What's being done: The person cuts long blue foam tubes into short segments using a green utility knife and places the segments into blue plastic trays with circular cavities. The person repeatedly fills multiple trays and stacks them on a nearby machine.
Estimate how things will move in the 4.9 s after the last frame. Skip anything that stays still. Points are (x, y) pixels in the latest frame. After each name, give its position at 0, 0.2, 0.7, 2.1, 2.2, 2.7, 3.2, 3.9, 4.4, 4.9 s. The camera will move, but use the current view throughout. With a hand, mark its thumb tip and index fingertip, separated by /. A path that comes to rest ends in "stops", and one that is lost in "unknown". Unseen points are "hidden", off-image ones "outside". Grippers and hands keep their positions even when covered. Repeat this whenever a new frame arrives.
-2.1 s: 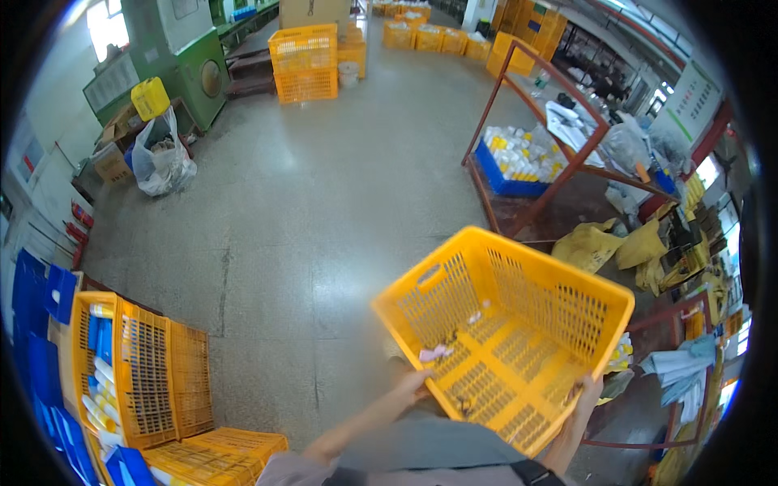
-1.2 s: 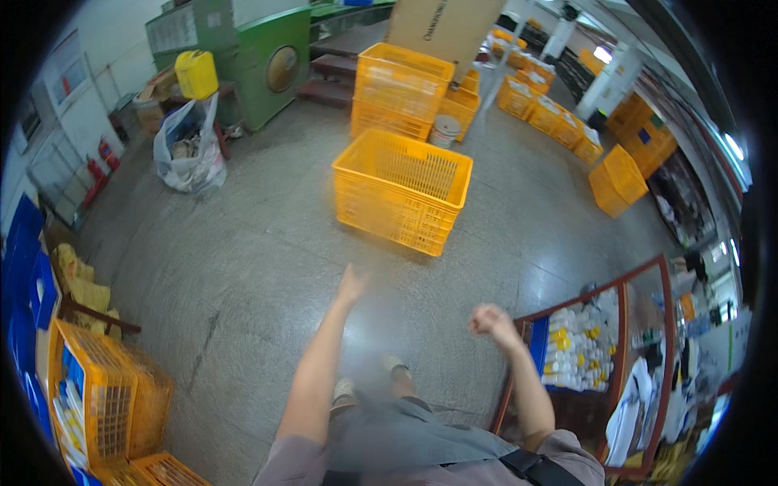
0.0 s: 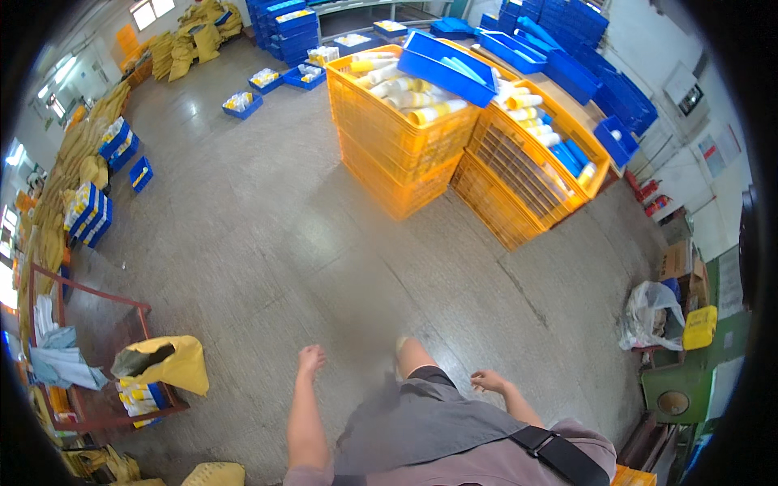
green air blow gun: hidden hidden hidden (511, 5) (511, 5) (511, 5) (511, 5) (509, 5) (505, 9) (491, 6)
left hand: (315, 345)/(318, 347) (304, 313)/(307, 318) (266, 252)/(270, 259) (347, 25)/(346, 25) (357, 19)/(357, 21) (398, 34)/(397, 35) (456, 15)/(455, 16) (510, 6)/(508, 6) (504, 9)/(506, 9) (503, 15)/(505, 20)
right hand: (472, 381)/(472, 379) (476, 323)/(479, 322) (308, 152)/(310, 152) (404, 78)/(403, 81) (409, 79)/(407, 80) (450, 40)/(450, 43) (471, 45)/(470, 46) (488, 36)/(488, 37) (501, 11)/(508, 12) (490, 11)/(490, 12)

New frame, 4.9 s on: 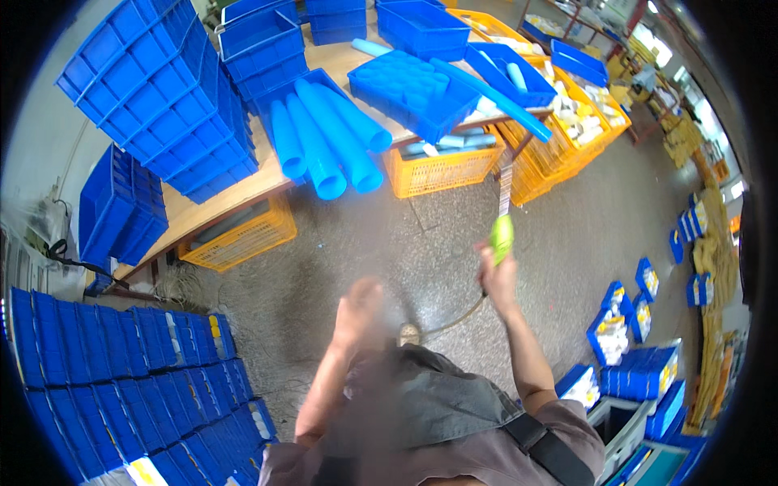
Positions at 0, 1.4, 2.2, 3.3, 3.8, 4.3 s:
green air blow gun: (502, 237) (370, 99) (458, 151) (378, 91) (449, 131) (440, 121)
left hand: (382, 287)/(372, 277) (353, 190)/(352, 197) (356, 196)/(361, 196) (369, 146)/(364, 153) (360, 165)/(358, 165) (380, 185)/(373, 181)
right hand: (487, 248)/(481, 247) (373, 110)/(392, 115) (473, 165)/(467, 153) (378, 103)/(395, 108) (456, 145)/(465, 146) (445, 135)/(453, 133)

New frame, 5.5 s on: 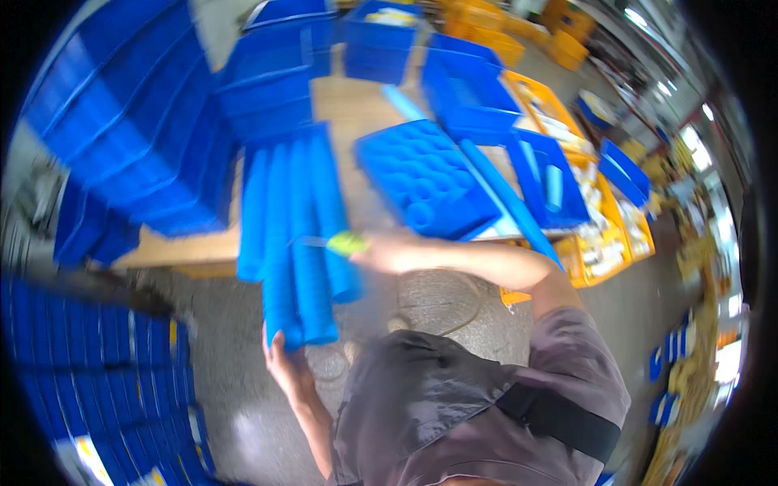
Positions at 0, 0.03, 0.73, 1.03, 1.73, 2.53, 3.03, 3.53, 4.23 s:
green air blow gun: (346, 244) (348, 254) (368, 311) (319, 194) (299, 183) (334, 290) (304, 186) (289, 174) (338, 305)
shorter blue stack of cups: (253, 216) (253, 216) (253, 216) (253, 216) (253, 217) (251, 234) stops
left hand: (276, 333)/(272, 317) (275, 335)/(272, 318) (262, 346)/(270, 325) (230, 304)/(248, 295) (245, 258)/(249, 256) (236, 278)/(245, 269) (244, 272)/(258, 264) (247, 296)/(250, 281) (240, 283)/(253, 276)
right hand: (352, 256)/(361, 248) (359, 269)/(369, 259) (381, 328)/(397, 315) (323, 209)/(337, 196) (300, 193)/(316, 182) (345, 303)/(355, 281) (308, 196)/(323, 185) (291, 181)/(304, 173) (352, 317)/(364, 299)

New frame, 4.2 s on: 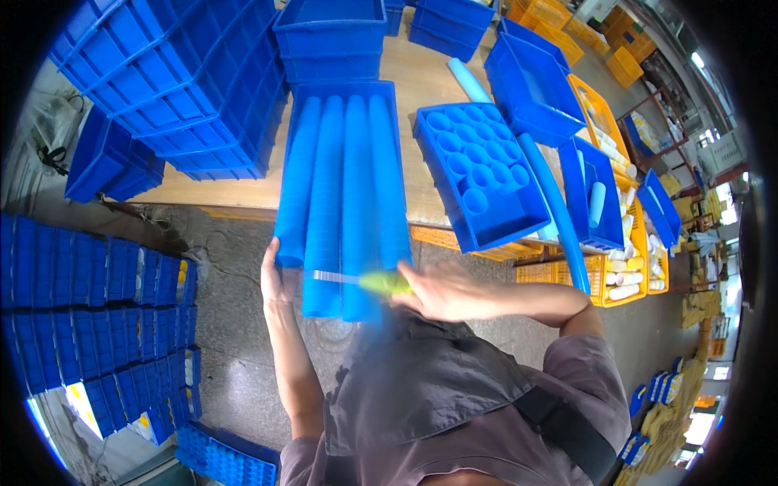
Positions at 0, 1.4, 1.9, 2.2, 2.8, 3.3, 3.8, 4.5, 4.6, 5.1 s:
green air blow gun: (384, 283) (410, 121) (617, 302) (609, 336) (588, 236) (435, 143) (398, 138) (469, 286) (472, 296) (429, 140)
long blue stack of cups: (558, 211) (558, 211) (558, 211) (551, 223) (455, 211) (350, 188) (335, 206) (332, 208) (334, 210) (350, 197)
left hand: (273, 239)/(287, 232) (353, 357)/(360, 353) (557, 286)/(545, 274) (571, 275)/(554, 269) (498, 289)/(470, 273) (342, 268)/(340, 251) (323, 303)/(315, 282) (328, 297)/(315, 284) (328, 300)/(318, 286) (345, 269)/(329, 255)
right hand: (398, 299)/(411, 281) (417, 178)/(402, 186) (603, 309)/(601, 307) (603, 341)/(597, 337) (579, 265)/(571, 255) (434, 159)/(434, 165) (400, 153)/(405, 155) (495, 304)/(488, 293) (497, 314)/(490, 301) (418, 132)/(412, 138)

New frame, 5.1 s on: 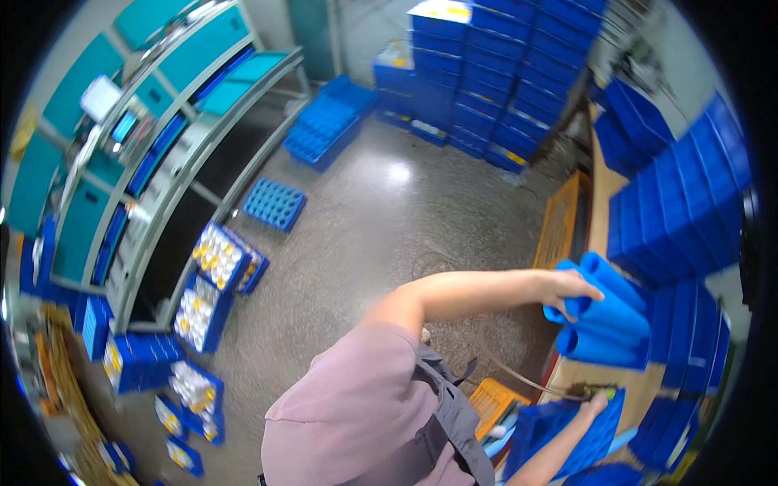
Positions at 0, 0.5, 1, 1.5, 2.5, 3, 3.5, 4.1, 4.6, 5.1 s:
green air blow gun: (602, 394) (616, 378) stops
long blue stack of cups: (604, 317) (597, 347) (520, 353) (502, 369) (488, 409) (527, 423) (525, 416) (556, 456) (514, 412) (525, 421)
blue plastic cup: hidden hidden hidden hidden (539, 462) (539, 462) (543, 468) (546, 471) stops
blue plastic cup: hidden hidden hidden hidden hidden hidden hidden (553, 485) (534, 481) (534, 482)
left hand: (602, 297)/(590, 291) (572, 361)/(576, 341) (599, 319)/(583, 342) (561, 420)/(540, 426) (553, 424)/(520, 429) (568, 421)/(539, 429) (552, 447)/(532, 449) (576, 463)/(548, 461) (540, 432)/(529, 417) (552, 437)/(536, 417)
right hand: (605, 387)/(601, 382) (629, 373)/(627, 373) (597, 392)/(594, 376) (556, 443)/(559, 427) (552, 410)/(541, 398) (532, 432)/(531, 427) (528, 464)/(550, 473) (536, 482)/outside (519, 468)/(544, 478) (531, 462)/(553, 472)

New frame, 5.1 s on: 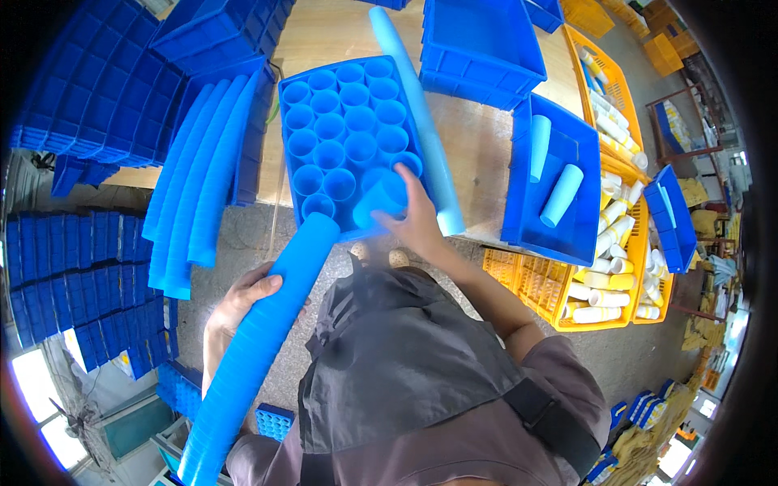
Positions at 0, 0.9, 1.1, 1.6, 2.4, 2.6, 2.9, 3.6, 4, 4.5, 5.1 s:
blue tray of upright cups: (353, 148) (353, 148) (353, 148) (353, 148) (319, 228) (284, 324) (226, 423) (207, 465) (211, 475) outside outside
long blue stack of cups: (253, 346) (245, 361) (213, 349) (392, 183) hidden hidden hidden hidden hidden hidden hidden
blue plastic cup: hidden (300, 242) (315, 208) hidden hidden hidden hidden hidden hidden hidden hidden
left hand: (279, 279)/(290, 266) (261, 315)/(269, 268) (200, 254)/(246, 249) (329, 188)/(340, 200) (303, 305)/(299, 295) (255, 353)/(254, 345) (253, 423)/(255, 420) (239, 474)/(242, 473) (225, 466)/(223, 462) (215, 459)/(218, 458) (212, 405)/(216, 405)
right hand: (379, 216)/(397, 168) (320, 248)/(294, 220) (316, 242)/(306, 189) (418, 238)/(415, 183) (311, 231)/(305, 170) (268, 325)/(248, 274) (205, 424)/(201, 427) outside (167, 419)/(164, 419) (215, 394)/(215, 390) (255, 404)/(257, 399)

